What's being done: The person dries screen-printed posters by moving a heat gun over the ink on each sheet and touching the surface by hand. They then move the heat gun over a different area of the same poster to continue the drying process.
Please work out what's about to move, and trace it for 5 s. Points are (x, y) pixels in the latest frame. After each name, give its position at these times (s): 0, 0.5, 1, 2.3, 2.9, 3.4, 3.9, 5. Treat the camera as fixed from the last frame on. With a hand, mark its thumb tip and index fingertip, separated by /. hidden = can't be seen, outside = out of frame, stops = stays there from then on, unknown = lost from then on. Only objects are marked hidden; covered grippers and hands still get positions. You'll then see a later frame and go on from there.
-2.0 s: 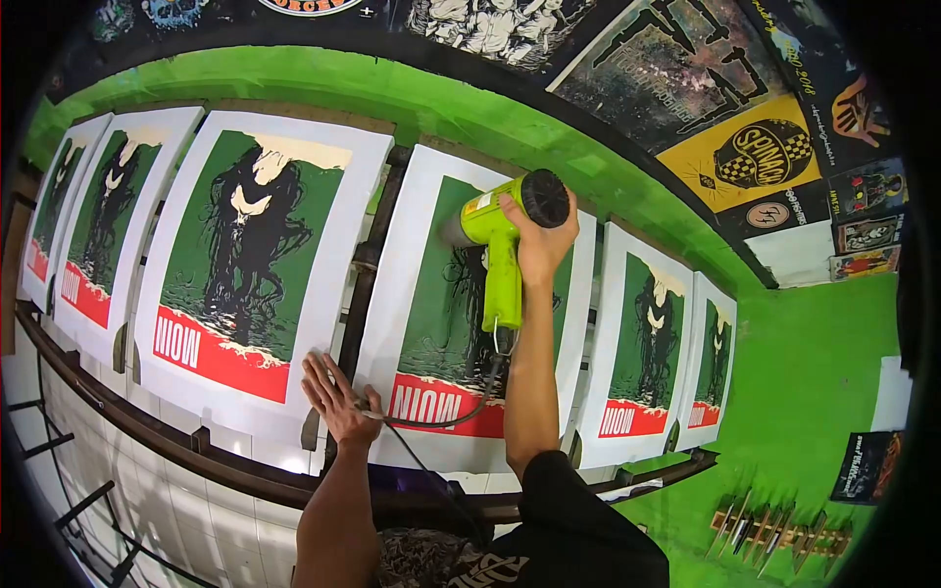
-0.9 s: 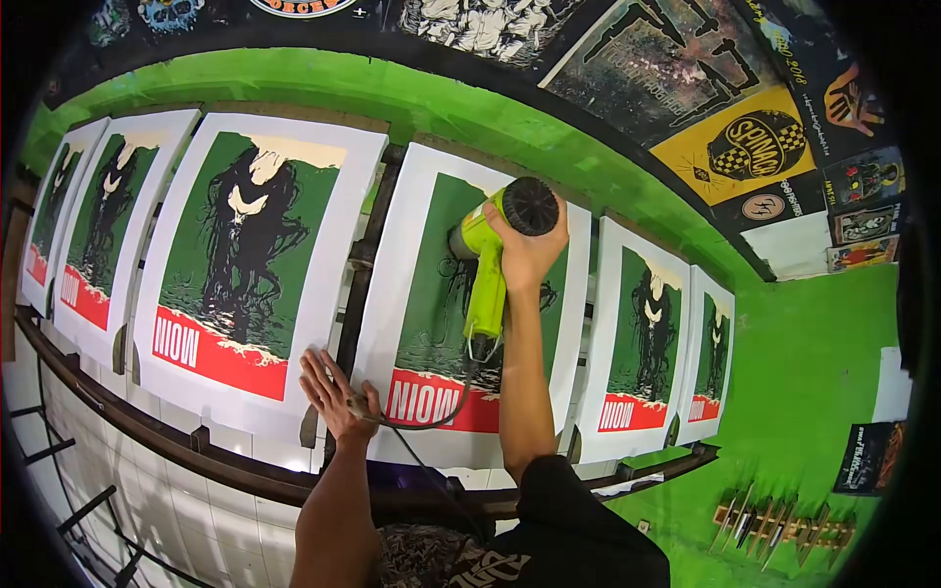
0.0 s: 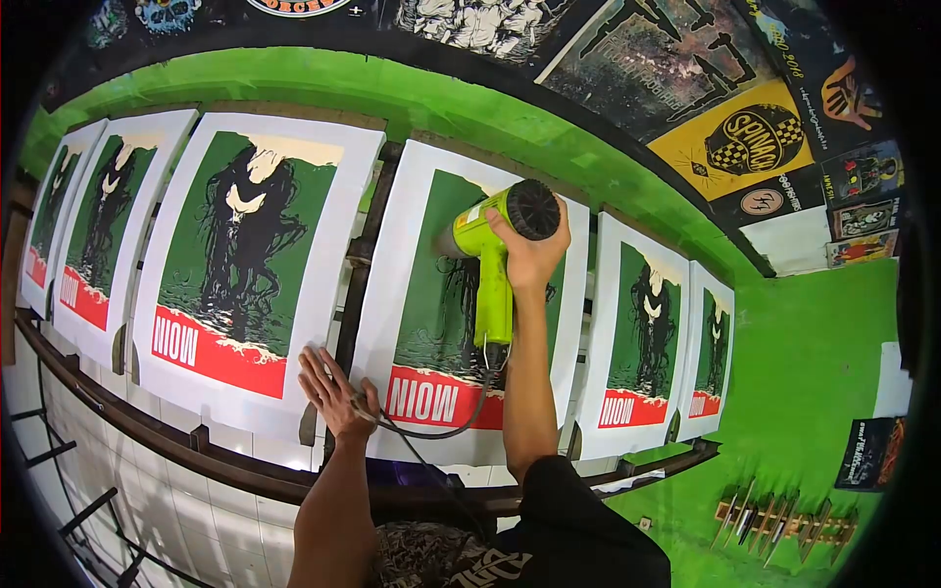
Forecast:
lime green corded heat gun: (494, 241) (499, 242) (513, 238) (532, 235) (530, 237) (529, 234) (524, 233) (522, 227)
right hand: (485, 211)/(528, 192) (493, 212)/(536, 194) (511, 205)/(551, 192) (543, 198)/(573, 190) (537, 195)/(572, 190) (528, 196)/(563, 186) (518, 194)/(554, 181) (521, 184)/(558, 174)

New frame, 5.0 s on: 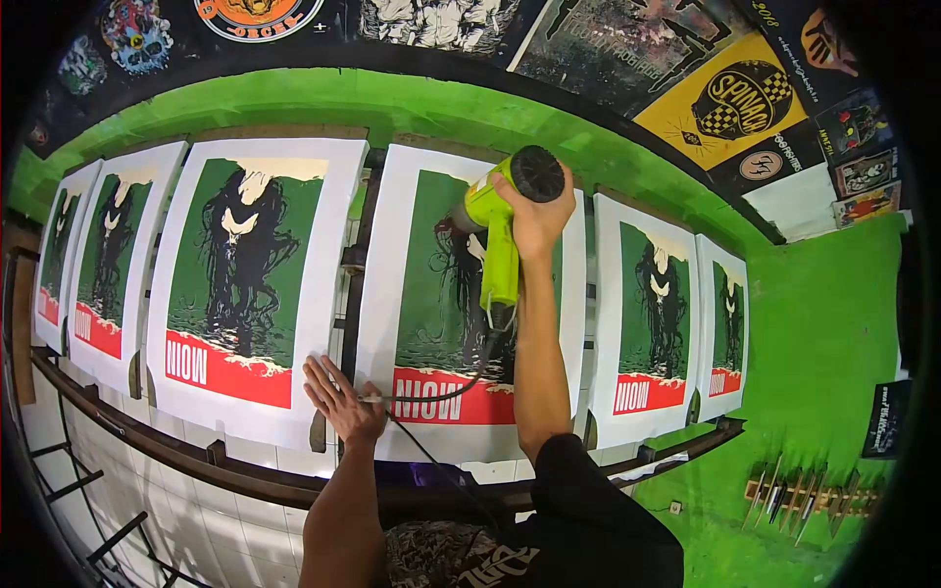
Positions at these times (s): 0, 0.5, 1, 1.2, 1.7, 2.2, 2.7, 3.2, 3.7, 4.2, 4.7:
lime green corded heat gun: (501, 216) (504, 233) (498, 245) (501, 246) (502, 248) (493, 247) (483, 249) (478, 244) (478, 232) (474, 222) (469, 219)
right hand: (494, 173)/(532, 158) (495, 195)/(534, 177) (489, 209)/(530, 190) (496, 212)/(537, 194) (498, 211)/(537, 193) (484, 213)/(521, 191) (470, 217)/(511, 193) (466, 210)/(508, 185) (466, 197)/(504, 174) (463, 184)/(501, 162) (458, 183)/(496, 160)

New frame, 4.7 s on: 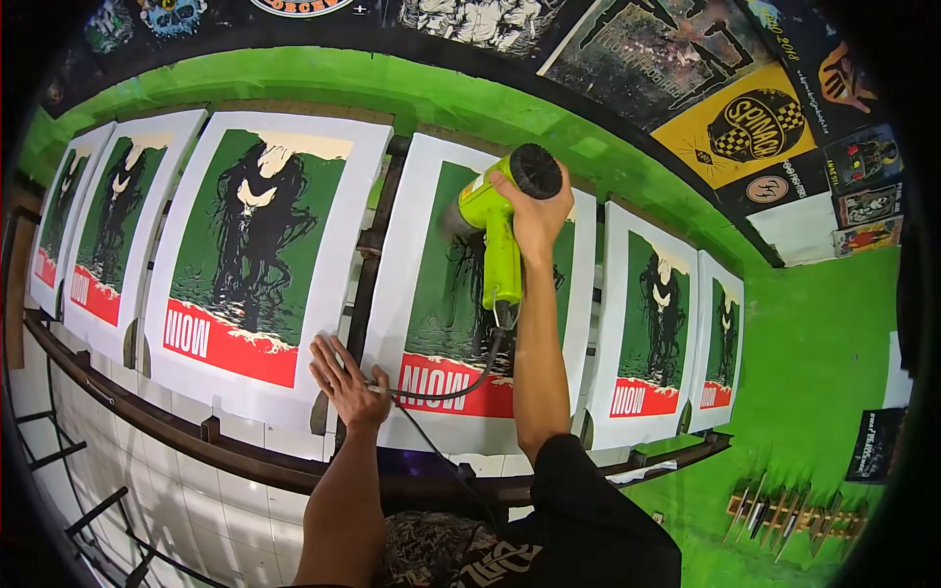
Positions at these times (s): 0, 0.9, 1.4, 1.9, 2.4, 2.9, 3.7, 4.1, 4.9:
lime green corded heat gun: (498, 210) (499, 224) (502, 231) (494, 215) (494, 214) (502, 227) (493, 241) (484, 242) (492, 255)
right hand: (492, 174)/(529, 157) (489, 189)/(530, 168) (492, 196)/(531, 176) (485, 176)/(525, 158) (485, 176)/(525, 157) (494, 192)/(531, 174) (481, 209)/(523, 184) (472, 213)/(515, 186) (483, 225)/(520, 201)

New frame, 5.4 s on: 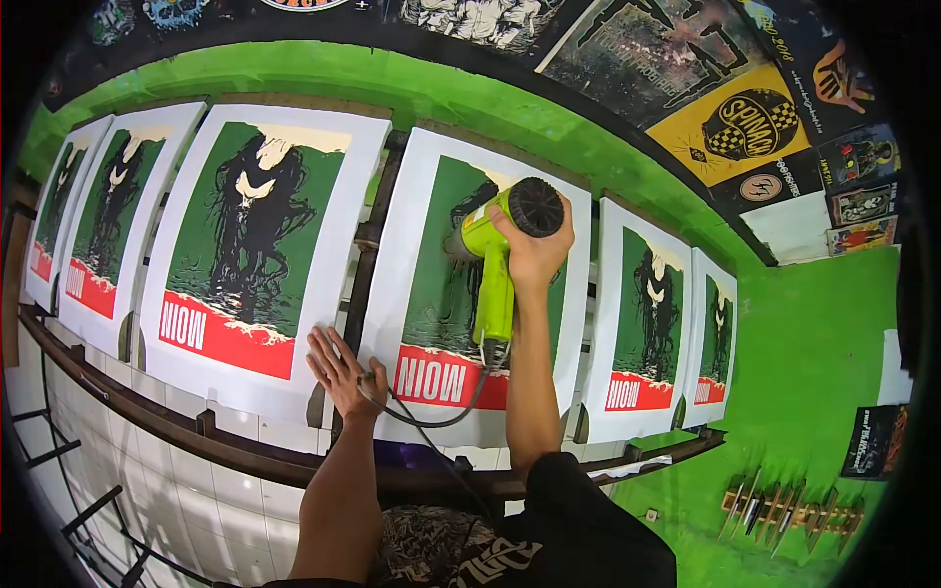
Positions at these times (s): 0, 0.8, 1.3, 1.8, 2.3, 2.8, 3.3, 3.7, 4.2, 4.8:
lime green corded heat gun: (497, 241) (494, 229) (525, 237) (527, 241) (521, 243) (525, 246) (531, 251) (530, 249) (528, 246) (525, 239)
right hand: (491, 209)/(530, 191) (486, 196)/(526, 177) (524, 200)/(565, 188) (525, 204)/(561, 190) (516, 210)/(555, 196) (523, 212)/(558, 200) (530, 220)/(567, 206) (529, 214)/(571, 203) (528, 209)/(569, 200) (527, 203)/(562, 195)

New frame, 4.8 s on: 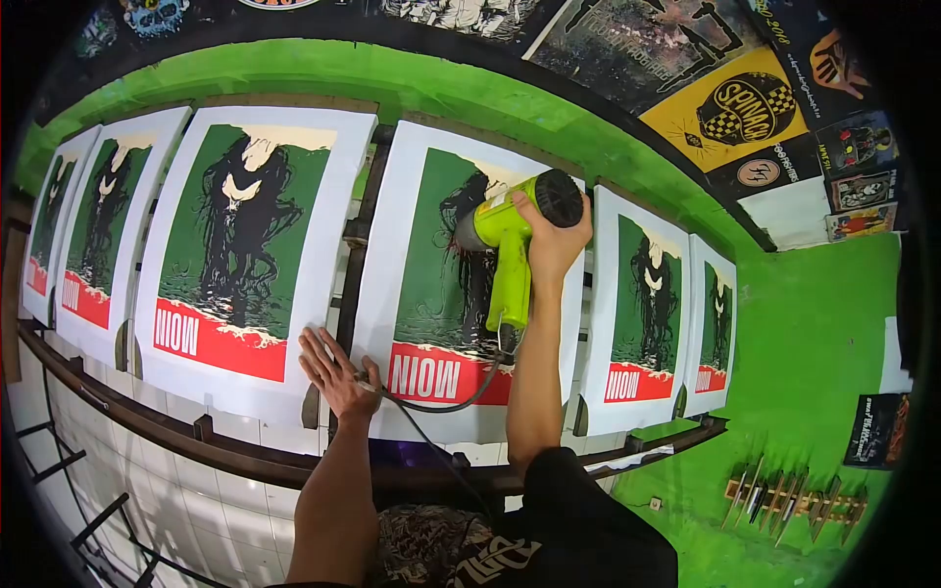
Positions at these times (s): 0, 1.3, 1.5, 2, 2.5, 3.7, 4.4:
lime green corded heat gun: (515, 231) (513, 210) (514, 202) (516, 194) (513, 188) (513, 207) (510, 221)
right hand: (515, 194)/(552, 184) (509, 172)/(547, 161) (511, 168)/(549, 155) (514, 160)/(551, 149) (511, 154)/(548, 143) (510, 171)/(548, 161) (508, 186)/(544, 175)

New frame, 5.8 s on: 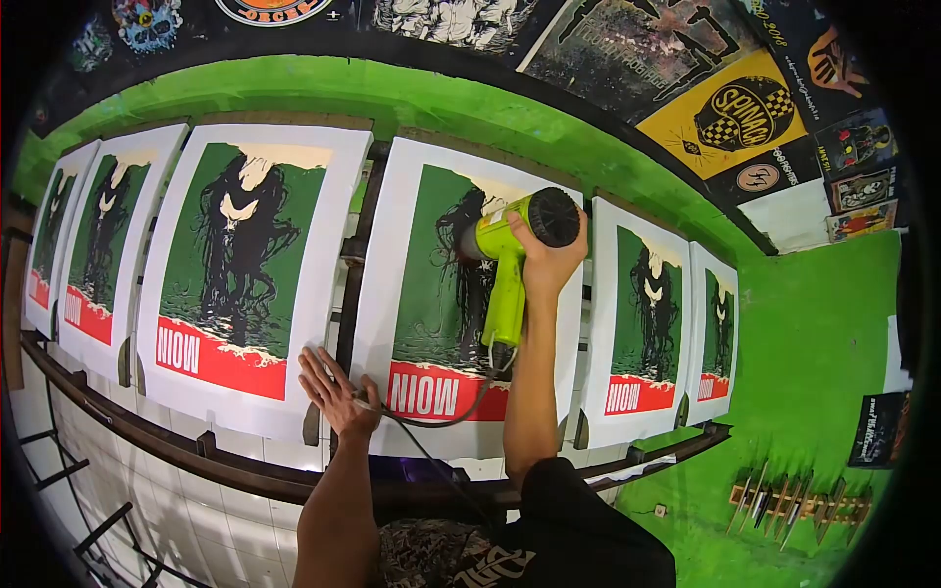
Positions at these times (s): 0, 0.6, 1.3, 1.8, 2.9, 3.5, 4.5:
lime green corded heat gun: (512, 247) (507, 246) (507, 253) (509, 258) (512, 270) (512, 265) (519, 271)
right hand: (511, 213)/(551, 199) (504, 211)/(545, 195) (500, 224)/(542, 202) (497, 232)/(540, 205) (492, 251)/(539, 214) (499, 243)/(542, 214) (502, 256)/(552, 215)

